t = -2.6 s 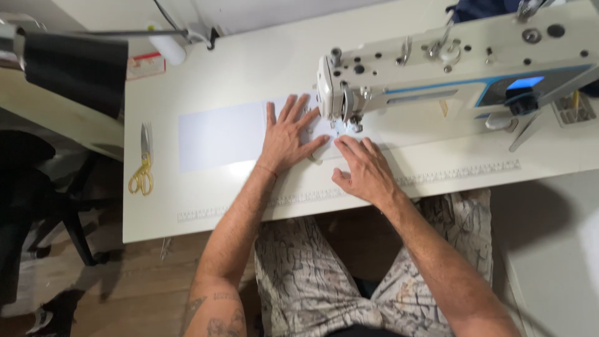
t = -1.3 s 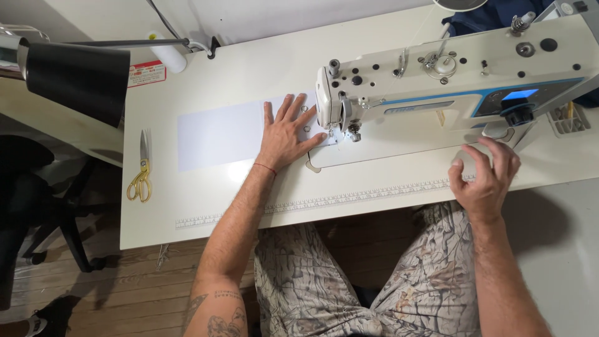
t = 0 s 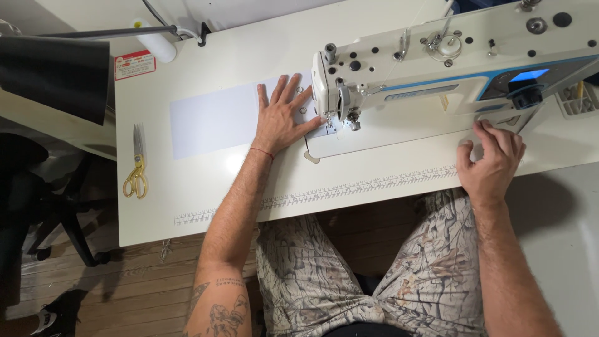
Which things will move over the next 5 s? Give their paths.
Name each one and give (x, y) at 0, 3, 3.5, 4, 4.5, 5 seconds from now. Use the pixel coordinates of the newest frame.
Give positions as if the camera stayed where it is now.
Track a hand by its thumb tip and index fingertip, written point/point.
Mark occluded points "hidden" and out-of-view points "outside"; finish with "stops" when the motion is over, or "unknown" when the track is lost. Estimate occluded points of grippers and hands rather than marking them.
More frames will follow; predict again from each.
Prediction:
left hand: (322, 120)/(312, 86) (329, 119)/(316, 80) (311, 106)/(297, 78) (244, 155)/(227, 129) (243, 173)/(222, 139) (248, 176)/(224, 146)

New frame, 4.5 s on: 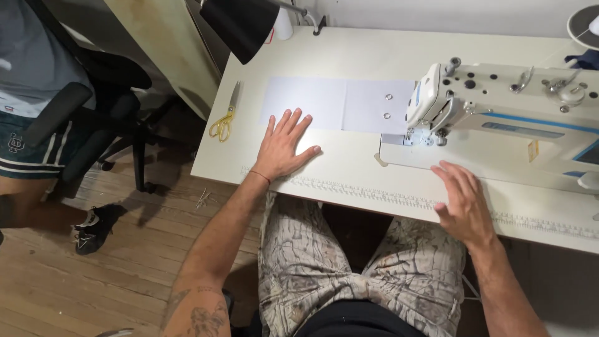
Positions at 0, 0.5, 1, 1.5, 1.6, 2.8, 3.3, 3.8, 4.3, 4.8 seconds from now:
white fabric strip with two eyelets: (337, 104) (341, 106) (347, 183) (375, 178) (376, 178) (376, 195) (375, 198) (377, 187) (375, 180) (379, 180)
left hand: (320, 148)/(311, 116) (323, 153)/(310, 122) (355, 273)/(351, 220) (367, 242)/(365, 197) (368, 242)/(366, 197) (397, 180)/(399, 152) (401, 194)/(400, 153) (404, 192)/(401, 151) stops
right hand: (441, 209)/(435, 169) (420, 223)/(429, 181) (410, 209)/(427, 177) (381, 248)/(394, 199) (381, 247)/(395, 200) (471, 222)/(418, 182) (412, 214)/(402, 204) (403, 208)/(402, 199) (394, 205)/(401, 197) (395, 201)/(401, 196)

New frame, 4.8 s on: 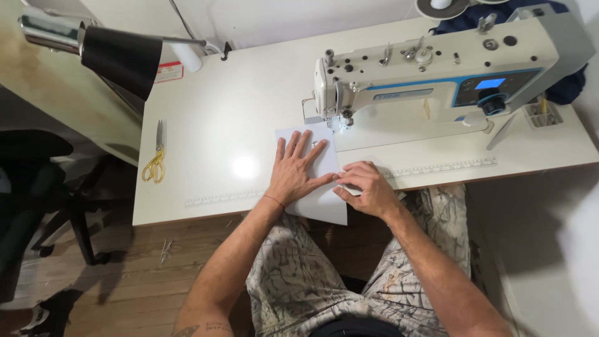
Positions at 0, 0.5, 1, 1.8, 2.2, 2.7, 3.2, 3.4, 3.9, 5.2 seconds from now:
white fabric strip with two eyelets: (313, 177) (311, 173) (310, 167) (309, 162) (309, 160) (308, 157) stops
left hand: (335, 177)/(325, 142) (334, 173)/(323, 138) (334, 167)/(322, 133) (332, 156)/(319, 120) (330, 149)/(318, 117) (330, 144)/(316, 111) (329, 138)/(314, 106) (329, 136)/(314, 105) (328, 133)/(314, 101) (324, 126)/(316, 107)
right hand: (332, 192)/(337, 185) (331, 194)/(336, 182) (329, 196)/(334, 175) (323, 191)/(332, 165) (321, 189)/(331, 159) (319, 187)/(331, 154) (318, 185)/(329, 149) (319, 184)/(329, 148) (316, 190)/(328, 155) (316, 190)/(327, 154)

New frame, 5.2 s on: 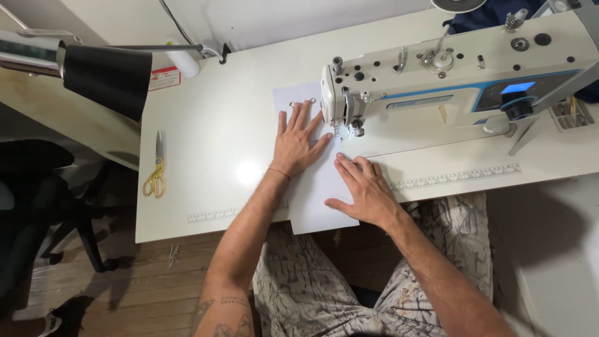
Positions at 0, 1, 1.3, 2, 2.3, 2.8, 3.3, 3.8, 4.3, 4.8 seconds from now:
white fabric strip with two eyelets: (315, 161) (317, 157) (317, 157) (317, 158) (320, 159) (320, 161) (321, 159) (322, 163) (272, 179) (243, 182)
left hand: (333, 133)/(324, 110) (338, 142)/(322, 105) (339, 142)/(323, 106) (340, 145)/(326, 108) (341, 146)/(325, 109) (342, 147)/(325, 109) (344, 148)/(325, 111) (344, 149)/(327, 107) (296, 165)/(276, 128) (207, 148)/(180, 136)
right hand: (326, 202)/(337, 162) (451, 149)/(475, 128) (450, 149)/(474, 130) (451, 149)/(481, 125) (454, 152)/(492, 120) (452, 154)/(493, 122) (442, 165)/(487, 124) (446, 163)/(478, 131) (455, 164)/(483, 136) (455, 170)/(470, 155)

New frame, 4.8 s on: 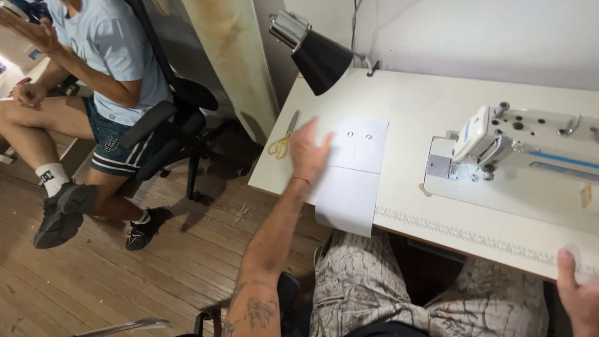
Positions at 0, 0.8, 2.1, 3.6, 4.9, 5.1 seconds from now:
white fabric strip with two eyelets: (353, 172) (353, 172) (355, 174) (355, 172) (321, 182) (315, 178)
gold-handled scissors: (285, 139) (368, 212) (418, 228) (396, 209) (415, 219) (411, 225)
left hand: (332, 135)/(316, 118) (369, 224)/(373, 219) (358, 170)/(323, 156) (348, 173)/(333, 168) (305, 185)/(295, 181) (293, 185)/(283, 180)
right hand: (562, 255)/(588, 248) (378, 242)/(373, 238) (396, 244)/(402, 238) (393, 209)/(392, 231) (407, 224)/(412, 240) (403, 249)/(405, 245)

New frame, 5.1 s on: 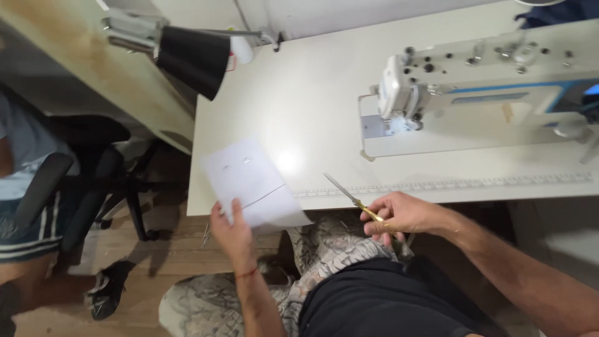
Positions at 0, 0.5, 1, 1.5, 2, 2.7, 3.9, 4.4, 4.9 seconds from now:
white fabric strip with two eyelets: (253, 189) (251, 247) (302, 283) hidden hidden outside outside outside outside
gold-handled scissors: (361, 206) (429, 168) (445, 181) stops
left hand: (234, 203)/(223, 202) (219, 247)/(209, 233) outside outside outside outside unknown
right hand: (362, 233)/(364, 223) (452, 189)/(466, 187) (309, 237)/(304, 232) (224, 227)/(230, 228) outside outside outside outside outside

